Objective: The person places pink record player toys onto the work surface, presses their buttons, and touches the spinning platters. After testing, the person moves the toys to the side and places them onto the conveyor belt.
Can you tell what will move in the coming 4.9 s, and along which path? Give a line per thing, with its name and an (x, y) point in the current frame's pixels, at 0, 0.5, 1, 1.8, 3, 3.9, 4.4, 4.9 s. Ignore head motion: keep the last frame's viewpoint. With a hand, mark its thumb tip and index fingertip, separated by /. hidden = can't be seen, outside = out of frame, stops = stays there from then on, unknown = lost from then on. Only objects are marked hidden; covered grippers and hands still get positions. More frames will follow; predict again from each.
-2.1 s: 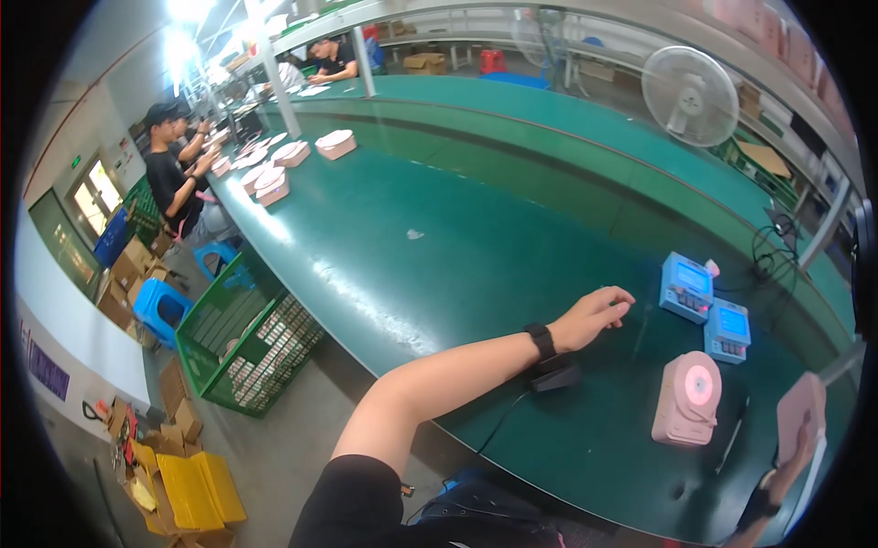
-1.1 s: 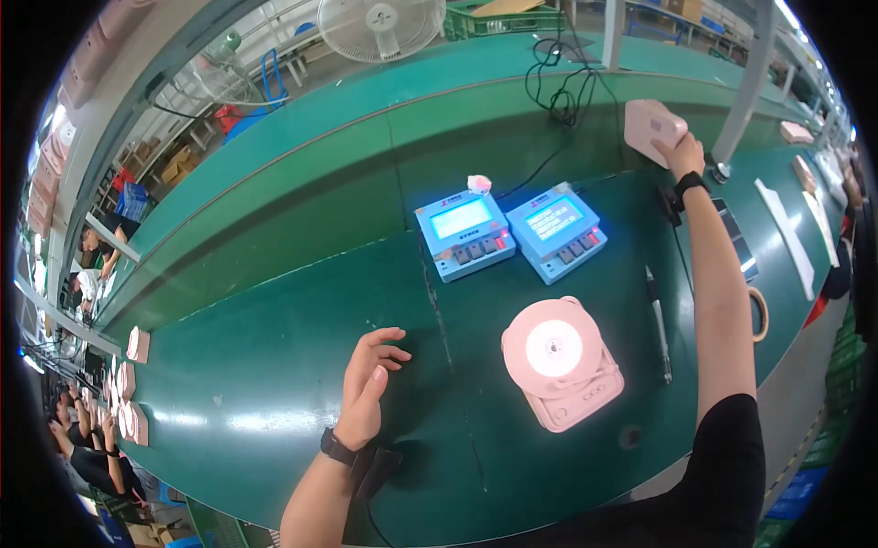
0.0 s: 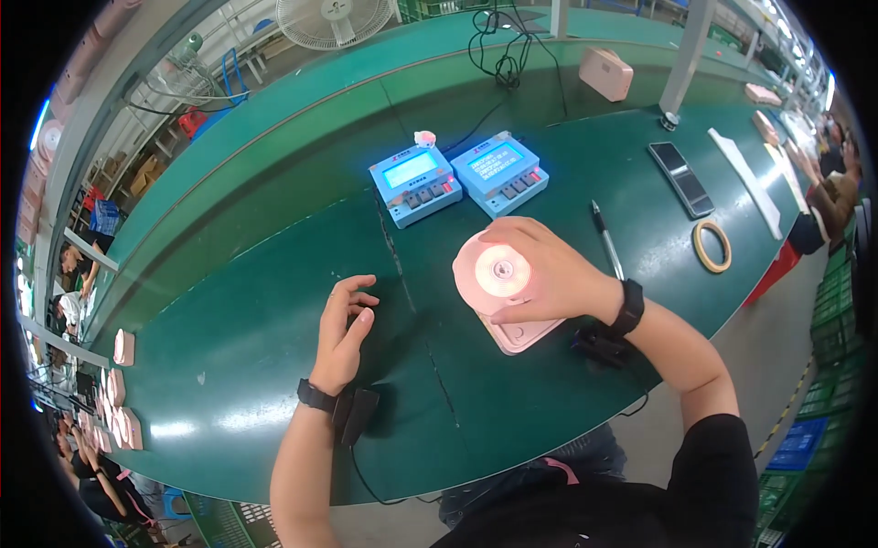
left hand: (369, 311)/(371, 280) (372, 316)/(372, 283) (372, 317)/(372, 283) (381, 322)/(378, 286) (383, 321)/(381, 285) (453, 376)/(447, 326) (524, 393)/(533, 341) (511, 377)/(524, 349)
right hand: (500, 318)/(484, 240) (503, 309)/(488, 235) (503, 315)/(490, 240) (504, 318)/(491, 240) (508, 318)/(494, 242) (505, 293)/(494, 231) (578, 223)/(535, 205) (549, 269)/(511, 233)

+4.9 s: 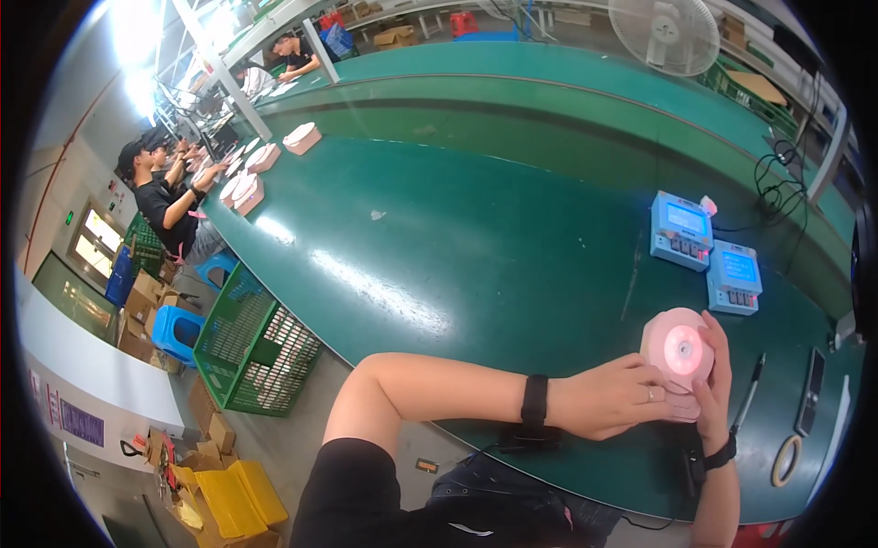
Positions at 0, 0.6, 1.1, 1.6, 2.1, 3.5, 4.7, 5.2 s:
pink record player toy: (679, 360) (682, 356) (685, 362) (683, 360) (674, 361) (643, 348) (478, 285) hidden
left hand: (634, 424)/(664, 412) (624, 428)/(660, 419) (619, 419)/(649, 415) (615, 420)/(644, 414) (613, 409)/(636, 411) (597, 394)/(621, 394) (456, 333)/(448, 319) (326, 250)/(320, 240)
right hand: (717, 371)/(713, 325) (692, 380)/(695, 331) (678, 387)/(688, 333) (678, 383)/(687, 333) (666, 376)/(688, 332) unknown

